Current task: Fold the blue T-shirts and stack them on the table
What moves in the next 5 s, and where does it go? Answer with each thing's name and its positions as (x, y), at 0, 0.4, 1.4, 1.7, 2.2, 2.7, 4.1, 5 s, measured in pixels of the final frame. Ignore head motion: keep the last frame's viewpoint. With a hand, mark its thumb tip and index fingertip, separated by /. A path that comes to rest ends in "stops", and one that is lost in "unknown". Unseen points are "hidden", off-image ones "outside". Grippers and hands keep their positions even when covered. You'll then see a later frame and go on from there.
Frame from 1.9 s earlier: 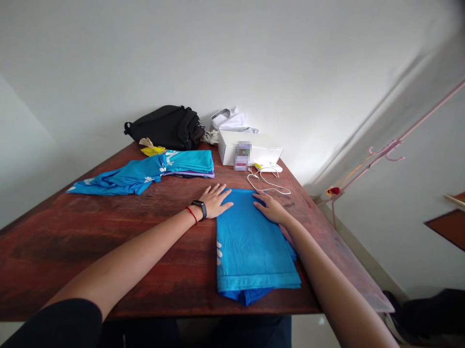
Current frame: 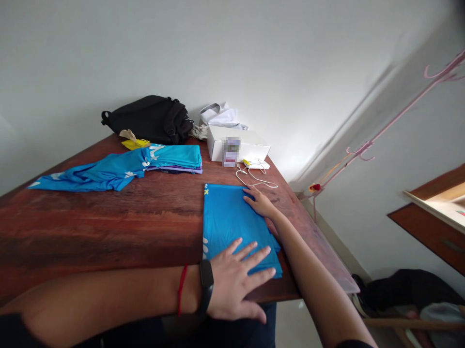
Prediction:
folded blue T-shirt: (237, 230) (238, 235) (239, 234) (238, 234) (238, 234) (238, 234) (237, 233) (243, 258)
left hand: (268, 317)/(275, 267) (206, 181)/(204, 178) (207, 185)/(205, 184) (207, 186)/(206, 184) (207, 186)/(206, 184) (207, 186)/(206, 184) (210, 186)/(207, 186) (205, 290)/(203, 293)
right hand: (244, 197)/(242, 189) (253, 191)/(252, 187) (249, 188)/(250, 182) (247, 189)/(248, 182) (243, 192)/(242, 182) (250, 189)/(244, 181) (259, 190)/(261, 190) (287, 273)/(287, 272)

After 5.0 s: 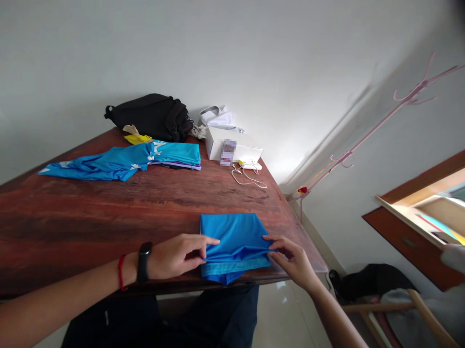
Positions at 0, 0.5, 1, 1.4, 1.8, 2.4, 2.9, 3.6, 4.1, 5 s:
folded blue T-shirt: (235, 245) (235, 248) (239, 251) (242, 251) (240, 252) (237, 257) (234, 255) (235, 255) (227, 250) (205, 189)
left hand: (204, 261)/(203, 264) (201, 277)/(201, 277) (202, 302)/(205, 283) (212, 247)/(214, 249) (212, 236)/(214, 230) (228, 237)/(233, 222) (219, 274)/(227, 234) (212, 236)/(214, 217) (213, 226)/(203, 224) unknown
right hand: (270, 252)/(270, 252) (272, 269)/(272, 270) (275, 272)/(270, 265) (266, 230)/(261, 224) (254, 220)/(252, 214) (240, 223)/(236, 213) (237, 240)/(242, 216) (251, 232)/(249, 216) unknown

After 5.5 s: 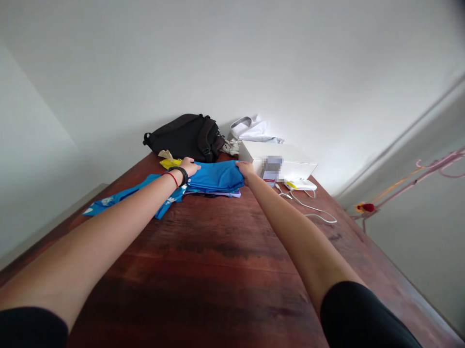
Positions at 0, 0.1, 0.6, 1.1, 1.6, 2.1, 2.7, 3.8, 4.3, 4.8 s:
blue marathon-print T-shirt: (147, 189) (147, 189) (147, 189) (147, 189) (147, 189) (147, 189) (147, 189) hidden (136, 183) (173, 214)
left hand: (200, 166)/(196, 161) (197, 170)/(197, 159) (192, 171)/(194, 168) (187, 171)/(192, 169) (219, 171)/(217, 165) (213, 171)/(206, 165) (201, 185)/(202, 175) unknown
right hand: (235, 162)/(234, 162) (234, 165)/(234, 166) (231, 165)/(234, 161) (232, 164)/(233, 159) (217, 171)/(218, 164) (216, 170)/(223, 164) (225, 227)/(230, 205) (239, 266)/(233, 244) (240, 266)/(233, 245) (242, 260)/(239, 233)

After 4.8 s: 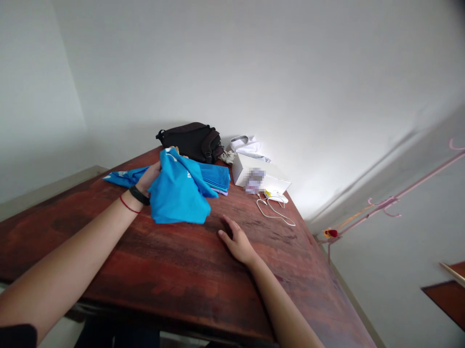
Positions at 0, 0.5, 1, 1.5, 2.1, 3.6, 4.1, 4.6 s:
blue marathon-print T-shirt: (178, 190) (200, 254) (200, 254) (201, 253) stops
left hand: (172, 155)/(187, 167) (205, 202)/(202, 198) (212, 222)/(206, 224) (213, 219)/(214, 217) (224, 276)/(245, 249) (228, 262)/(252, 252) (231, 271)/(254, 243) (233, 272)/(255, 242)
right hand: (221, 232)/(222, 215) (229, 223)/(226, 217) (224, 229)/(222, 222) (225, 227)/(221, 222) (212, 261)/(216, 222) (217, 248)/(216, 234) (217, 244)/(217, 241) (213, 252)/(219, 244)

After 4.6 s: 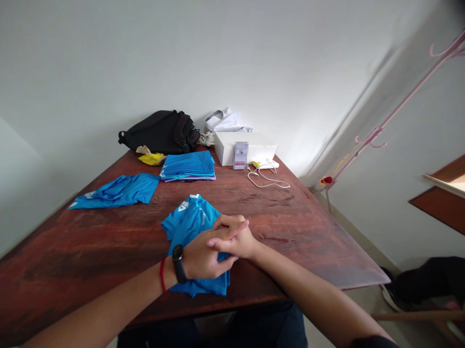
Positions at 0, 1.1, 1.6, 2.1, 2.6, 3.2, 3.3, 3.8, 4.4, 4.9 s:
blue marathon-print T-shirt: (195, 245) (195, 245) (195, 245) (195, 245) (195, 245) (200, 248) (200, 248) (205, 241) (211, 276) (216, 263)
left hand: (234, 257)/(247, 222) (217, 212)/(220, 218) (222, 218)/(224, 206) (221, 217)/(221, 202) (219, 219)/(221, 199) (202, 212)/(184, 223) (202, 219)/(181, 229) (199, 223)/(188, 225) (157, 249)/(171, 239) (187, 277)/(203, 238)
right hand: (205, 247)/(214, 234) (219, 219)/(215, 202) (197, 264)/(198, 214) (196, 262)/(198, 214) (194, 266)/(198, 216) (220, 224)/(217, 213) (220, 225)/(217, 214) (229, 212)/(224, 206) (300, 237)/(285, 220) (274, 245)/(267, 232)

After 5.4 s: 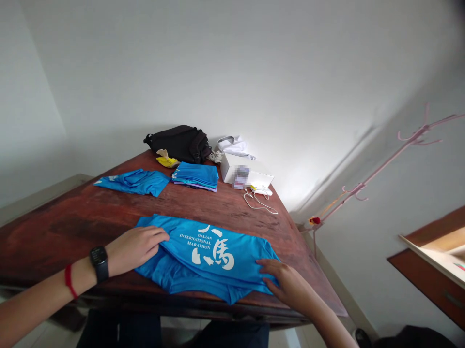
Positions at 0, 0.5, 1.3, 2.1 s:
blue marathon-print T-shirt: (206, 257) (204, 260) (203, 242) (203, 244)
left hand: (157, 244)/(170, 242) (161, 222)/(173, 222) (185, 237)/(192, 231) unknown
right hand: (267, 280)/(256, 272) (268, 274)/(264, 275) (243, 233)/(242, 232) (264, 254)/(260, 248)

